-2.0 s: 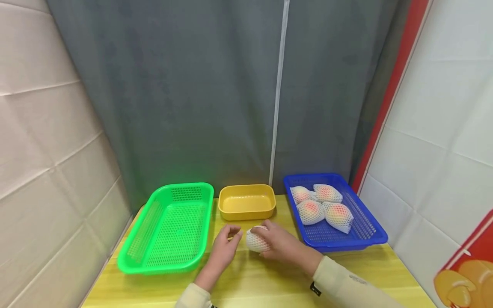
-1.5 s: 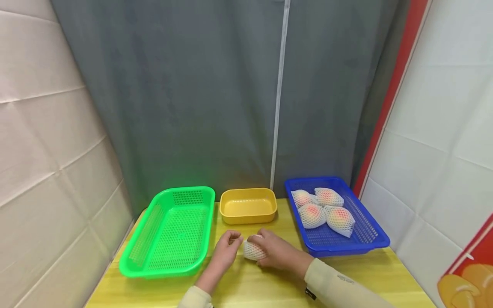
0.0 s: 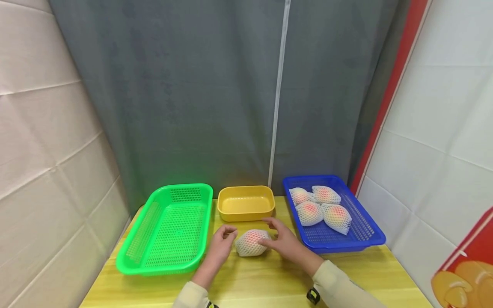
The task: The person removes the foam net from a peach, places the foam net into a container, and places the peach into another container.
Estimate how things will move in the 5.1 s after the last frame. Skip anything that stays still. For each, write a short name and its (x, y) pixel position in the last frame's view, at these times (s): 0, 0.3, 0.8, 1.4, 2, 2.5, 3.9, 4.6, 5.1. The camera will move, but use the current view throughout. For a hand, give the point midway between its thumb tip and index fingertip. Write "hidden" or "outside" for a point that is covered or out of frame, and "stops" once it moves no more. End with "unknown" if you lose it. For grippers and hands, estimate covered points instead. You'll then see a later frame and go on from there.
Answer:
pink and yellow peach: (253, 242) (254, 242) (253, 244) (256, 233) (262, 220) (260, 224) (256, 227) (254, 228) (252, 227)
white foam net sleeve: (253, 243) (253, 243) (252, 245) (255, 234) (260, 220) (258, 224) (254, 227) stops
left hand: (236, 233) (236, 233) (237, 234) (237, 231) (235, 226) (241, 227) (248, 229) stops
right hand: (260, 231) (256, 233) (251, 240) (256, 233) (263, 219) (261, 222) (255, 226) stops

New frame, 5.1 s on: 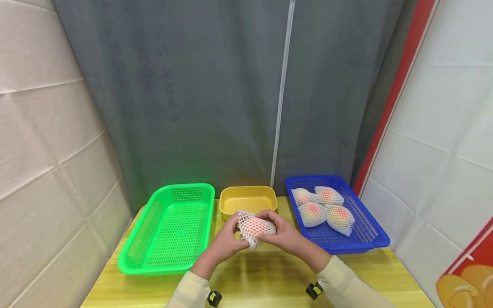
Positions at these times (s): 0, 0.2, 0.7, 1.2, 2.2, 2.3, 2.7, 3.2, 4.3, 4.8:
white foam net sleeve: (255, 228) (255, 229) (255, 229) (256, 229) (264, 234) (265, 234) (268, 233) (271, 234) (265, 212) (259, 200)
right hand: (255, 229) (256, 229) (260, 229) (264, 231) (267, 232) (268, 233) (275, 235) (274, 233) (275, 211) (266, 199)

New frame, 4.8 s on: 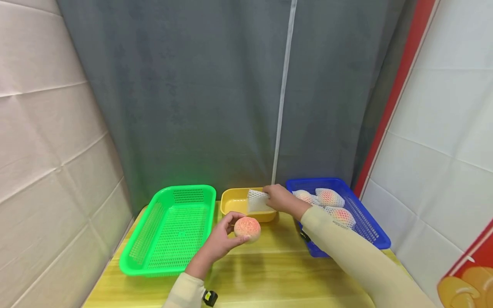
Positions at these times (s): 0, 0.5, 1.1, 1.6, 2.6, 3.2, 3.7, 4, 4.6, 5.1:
pink and yellow peach: (247, 229) (247, 229) (246, 229) (244, 229) (243, 230) (243, 229) (242, 229) (241, 228) (235, 230) (222, 227)
white foam net sleeve: (260, 201) (255, 191) (255, 190) (252, 196) (251, 207) (253, 206) (258, 206) stops
left hand: (247, 229) (246, 229) (246, 229) (245, 229) (243, 230) (243, 229) (242, 228) (241, 228) (235, 230) (225, 226)
right hand: (267, 201) (263, 190) (262, 189) (260, 196) (261, 211) (259, 207) (261, 214) (263, 225) (264, 243) (265, 245)

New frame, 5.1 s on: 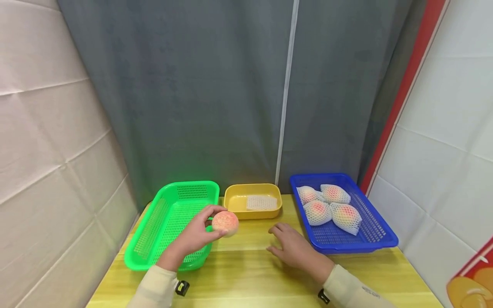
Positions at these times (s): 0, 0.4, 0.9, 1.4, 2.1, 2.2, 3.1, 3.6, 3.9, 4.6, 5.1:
pink and yellow peach: (225, 223) (213, 218) (198, 208) (187, 196) (175, 185) (173, 183) (174, 194) (177, 199) stops
left hand: (227, 223) (214, 217) (197, 206) (185, 193) (171, 182) (170, 181) (170, 193) (174, 200) stops
right hand: (268, 242) (269, 243) (270, 244) (270, 243) (272, 245) (272, 245) (270, 249) (270, 252) (269, 254) (268, 259) (268, 259)

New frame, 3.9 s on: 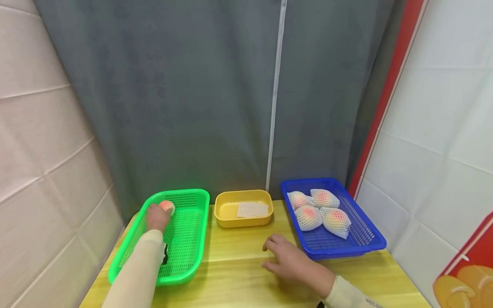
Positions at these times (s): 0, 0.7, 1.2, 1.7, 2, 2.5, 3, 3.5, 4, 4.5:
left hand: (159, 209) (161, 211) (159, 210) (169, 201) (193, 206) (230, 233) (242, 247) (252, 244) (273, 239) (295, 239)
right hand: (262, 262) (261, 267) (261, 268) (261, 266) (261, 262) (263, 260) (263, 260) (273, 248) (297, 232) (317, 224)

